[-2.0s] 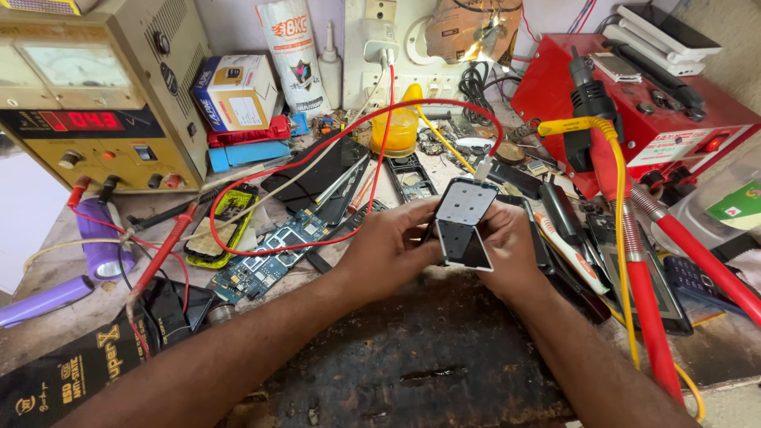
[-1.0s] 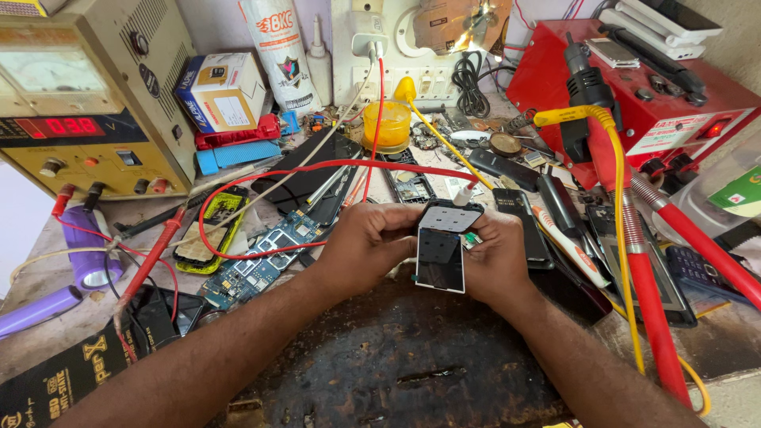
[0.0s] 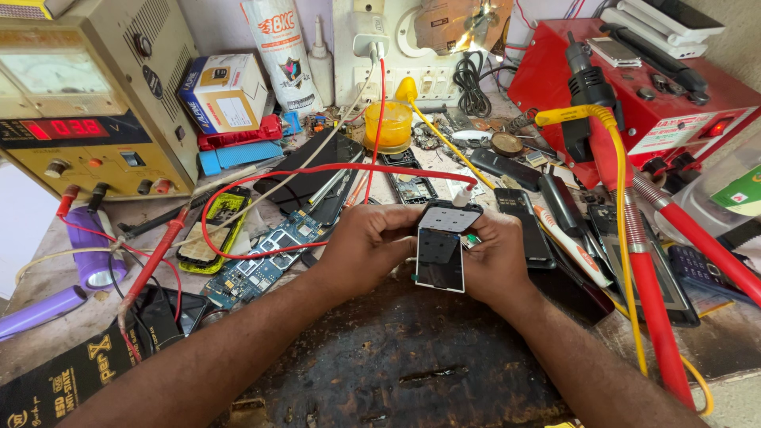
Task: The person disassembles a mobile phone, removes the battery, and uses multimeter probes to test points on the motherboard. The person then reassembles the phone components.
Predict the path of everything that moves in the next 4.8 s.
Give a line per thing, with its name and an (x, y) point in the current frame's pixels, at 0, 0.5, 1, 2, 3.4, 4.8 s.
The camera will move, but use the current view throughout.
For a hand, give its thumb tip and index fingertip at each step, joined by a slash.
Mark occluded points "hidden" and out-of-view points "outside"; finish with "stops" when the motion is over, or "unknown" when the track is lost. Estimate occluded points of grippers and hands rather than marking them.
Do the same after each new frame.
opened mobile phone with loose display: (442, 241) (442, 243) (440, 240) (442, 233) (438, 223) (438, 224)
left hand: (417, 245)/(436, 214) (419, 245)/(436, 214) (418, 241)/(433, 208) (417, 243)/(437, 195) (413, 228)/(442, 157) (395, 237)/(434, 165)
right hand: (432, 241)/(434, 226) (430, 242)/(430, 224) (432, 240)/(435, 224) (434, 230)/(469, 177) (429, 224)/(461, 174) (431, 237)/(451, 176)

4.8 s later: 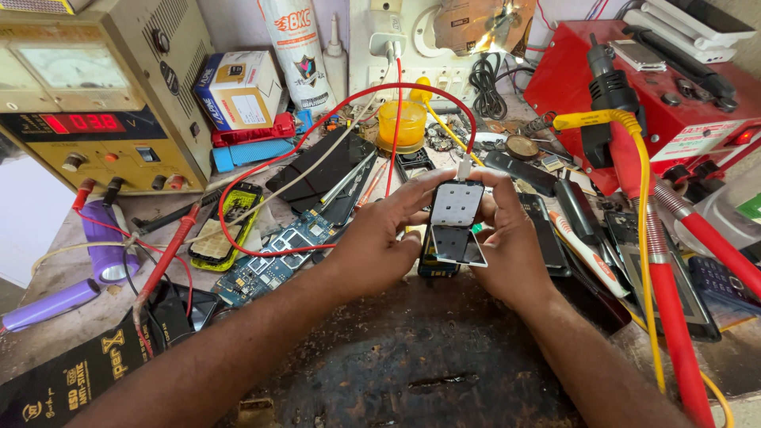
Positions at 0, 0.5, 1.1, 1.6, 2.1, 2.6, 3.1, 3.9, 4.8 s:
opened mobile phone with loose display: (452, 227) (493, 237) (504, 258) (495, 261) (511, 268) (487, 255) (503, 259) (515, 267) (512, 276)
left hand: (408, 239)/(451, 167) (452, 280)/(483, 181) (477, 309)/(487, 203) (474, 296)/(492, 202) (475, 289)/(491, 205) (449, 263)/(489, 198) (478, 298)/(488, 200) (488, 319)/(486, 192) (476, 314)/(495, 206)
right hand: (443, 240)/(466, 180) (500, 244)/(512, 171) (512, 263)/(498, 184) (511, 259)/(498, 185) (538, 258)/(499, 241) (513, 256)/(477, 206) (518, 244)/(490, 197) (548, 248)/(491, 234) (525, 268)/(474, 236)

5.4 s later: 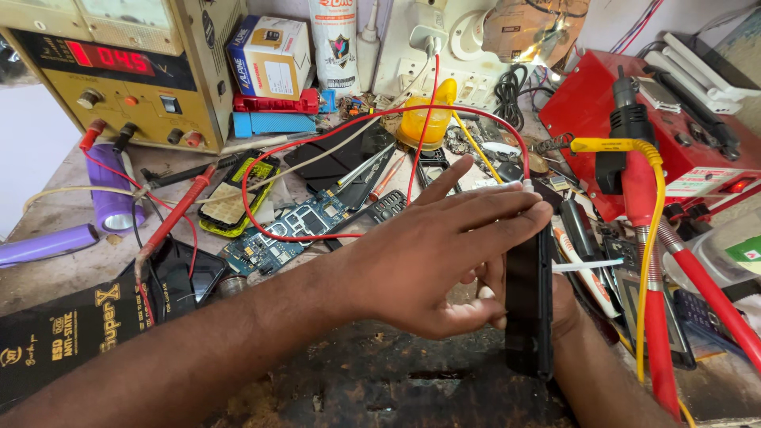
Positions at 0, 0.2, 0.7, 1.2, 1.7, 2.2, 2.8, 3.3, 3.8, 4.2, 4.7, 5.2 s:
opened mobile phone with loose display: (530, 287) (525, 289) (503, 286) (492, 278) (490, 264) (477, 254) (462, 259) (460, 258) (461, 262) (458, 264) stops
flat black phone battery: hidden hidden hidden (473, 283) (442, 307) (412, 331) stops
left hand: (488, 306)/(545, 207) (496, 324)/(541, 212) (469, 319)/(540, 213) (453, 309)/(533, 222) (451, 277)/(521, 206) (466, 244)/(484, 186) (451, 255)/(484, 193) (447, 251)/(476, 193) (448, 258)/(470, 195) (448, 260)/(466, 198) (446, 259)/(460, 201) (443, 261)/(456, 206)
right hand: (545, 281)/(486, 262) (528, 277)/(489, 239) (513, 287)/(476, 234) (504, 281)/(472, 241) (503, 261)/(487, 199) (481, 258)/(488, 190) (458, 261)/(450, 228) (466, 258)/(454, 230) (468, 252)/(458, 220) (467, 256)/(456, 227) (462, 258)/(455, 227) (458, 259)/(453, 228)

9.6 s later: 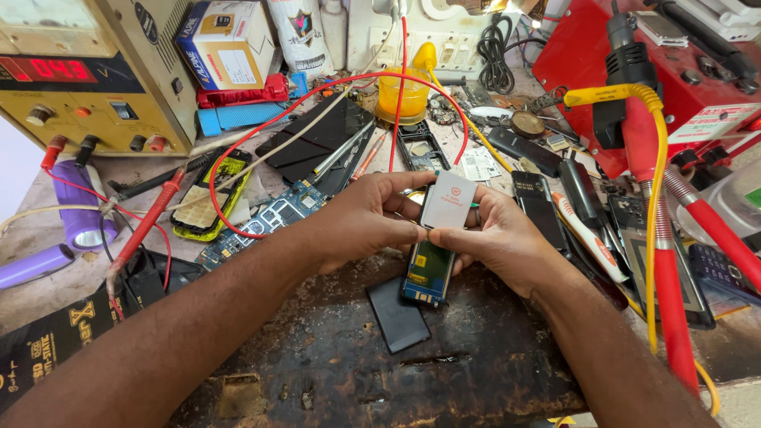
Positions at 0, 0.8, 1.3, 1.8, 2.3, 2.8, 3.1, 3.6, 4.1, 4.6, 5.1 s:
opened mobile phone with loose display: (436, 238) (437, 233) (439, 231) (454, 208) (467, 205) (458, 209) (456, 210) (460, 206) (462, 204) (455, 205) (453, 195)
left hand: (419, 234)/(432, 178) (421, 232)/(436, 174) (427, 229)/(439, 169) (413, 221)/(461, 153) (410, 217)/(461, 140) (430, 195)/(448, 167) (433, 194)/(444, 172) (434, 196)/(450, 171) (435, 239)/(461, 190) (432, 228)/(450, 193) (431, 213)/(450, 178)
right hand: (435, 233)/(434, 204) (445, 230)/(436, 195) (434, 233)/(434, 178) (440, 219)/(452, 183) (454, 212)/(471, 179) (440, 220)/(458, 176) (437, 225)/(455, 177) (442, 220)/(459, 181) (445, 219)/(466, 178) (435, 221)/(455, 179) (431, 213)/(452, 171)

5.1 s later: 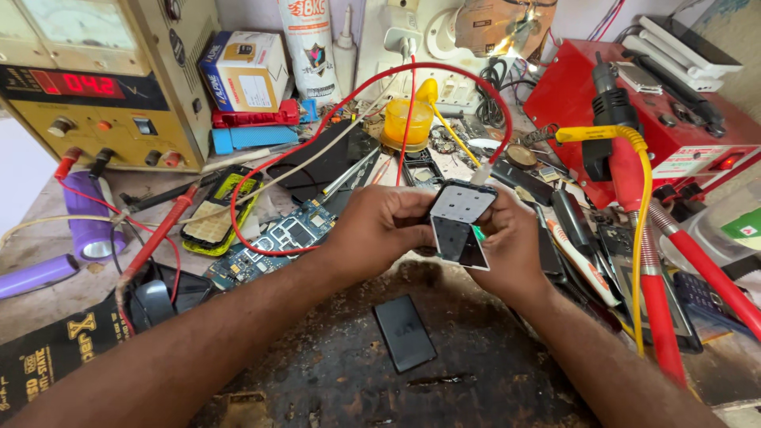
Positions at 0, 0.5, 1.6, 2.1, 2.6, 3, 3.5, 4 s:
opened mobile phone with loose display: (458, 221) (456, 230) (447, 237) (448, 235) (448, 235) (449, 240) stops
left hand: (437, 237)/(455, 204) (425, 210)/(446, 193) (423, 227)/(441, 197) stops
right hand: (437, 237)/(457, 199) (445, 243)/(461, 207) (433, 252)/(450, 209) (433, 249)/(449, 212) (433, 248)/(451, 209) (434, 258)/(453, 212) stops

